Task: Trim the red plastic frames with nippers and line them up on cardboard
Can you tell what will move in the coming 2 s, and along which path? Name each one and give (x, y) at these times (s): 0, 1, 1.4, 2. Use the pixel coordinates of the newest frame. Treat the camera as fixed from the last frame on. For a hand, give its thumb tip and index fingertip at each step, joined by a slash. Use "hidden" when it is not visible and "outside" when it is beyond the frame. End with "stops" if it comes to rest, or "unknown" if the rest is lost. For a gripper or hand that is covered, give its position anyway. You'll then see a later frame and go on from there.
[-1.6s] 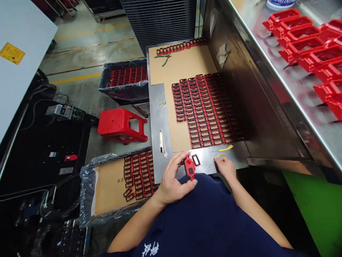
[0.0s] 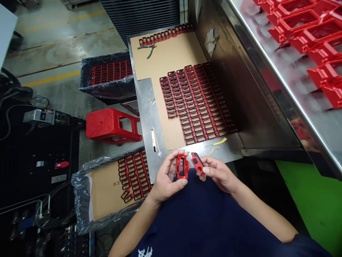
red and black plastic frame: (182, 166) (186, 159) (180, 143) (174, 127)
red and black plastic frame: (198, 164) (194, 155) (174, 133) (174, 122)
left hand: (187, 181)/(179, 153) (188, 164)/(188, 148) (178, 137)/(175, 134) (174, 131)/(171, 122)
right hand: (201, 169)/(197, 168) (188, 160)/(193, 153) (189, 149)/(191, 145) (208, 162)/(207, 161)

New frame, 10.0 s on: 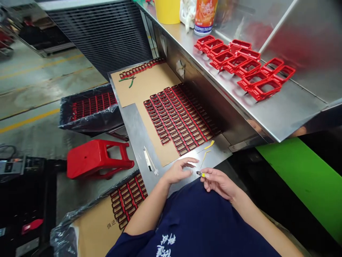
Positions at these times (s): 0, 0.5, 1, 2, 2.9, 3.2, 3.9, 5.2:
red and black plastic frame: (166, 141) (166, 142) (198, 178) (206, 191) (206, 192) (206, 192) (206, 191) (179, 169)
small metal nippers with yellow tab: (201, 174) (205, 167) (214, 172) (217, 194) (217, 195) (218, 196) (219, 195) (204, 177)
left hand: (190, 167)/(193, 162) (167, 145)/(168, 146) (198, 179)/(200, 162) (208, 203)/(210, 173) (207, 205)/(210, 174) (208, 206)/(210, 175) (208, 208)/(209, 174) (184, 174)/(179, 158)
right hand: (204, 175)/(200, 174) (208, 169)/(205, 170) (213, 179)/(205, 173) (221, 207)/(219, 203) (217, 209)/(213, 206) (216, 209)/(214, 207) (218, 207)/(213, 206) (211, 188)/(210, 187)

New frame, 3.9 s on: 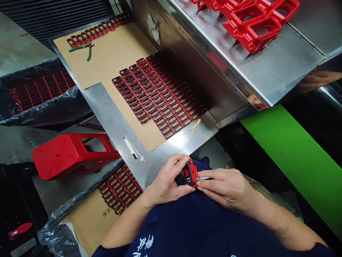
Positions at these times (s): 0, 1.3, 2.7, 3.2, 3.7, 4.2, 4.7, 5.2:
red and black plastic frame: (191, 173) (161, 153) (113, 103) stops
red and black plastic frame: (144, 120) (144, 120) (147, 124) (189, 164) (188, 165) (198, 163) (191, 168) (189, 168)
small metal nippers with yellow tab: (203, 178) (193, 163) (204, 165) (195, 159) (205, 168) (205, 168) (212, 173) (204, 174)
left hand: (195, 187)/(193, 155) (168, 159)/(162, 142) (151, 127)/(150, 133) (193, 178)/(192, 153) (192, 180)/(189, 153) (195, 179)/(194, 155) (192, 185)/(198, 155) (194, 184)/(196, 154)
right hand: (204, 187)/(199, 186) (197, 168)/(196, 168) (206, 169)/(202, 168) (199, 160)/(195, 160) (209, 175)/(207, 171) (210, 171)/(206, 168) (212, 179)/(209, 178) (202, 184)/(200, 183)

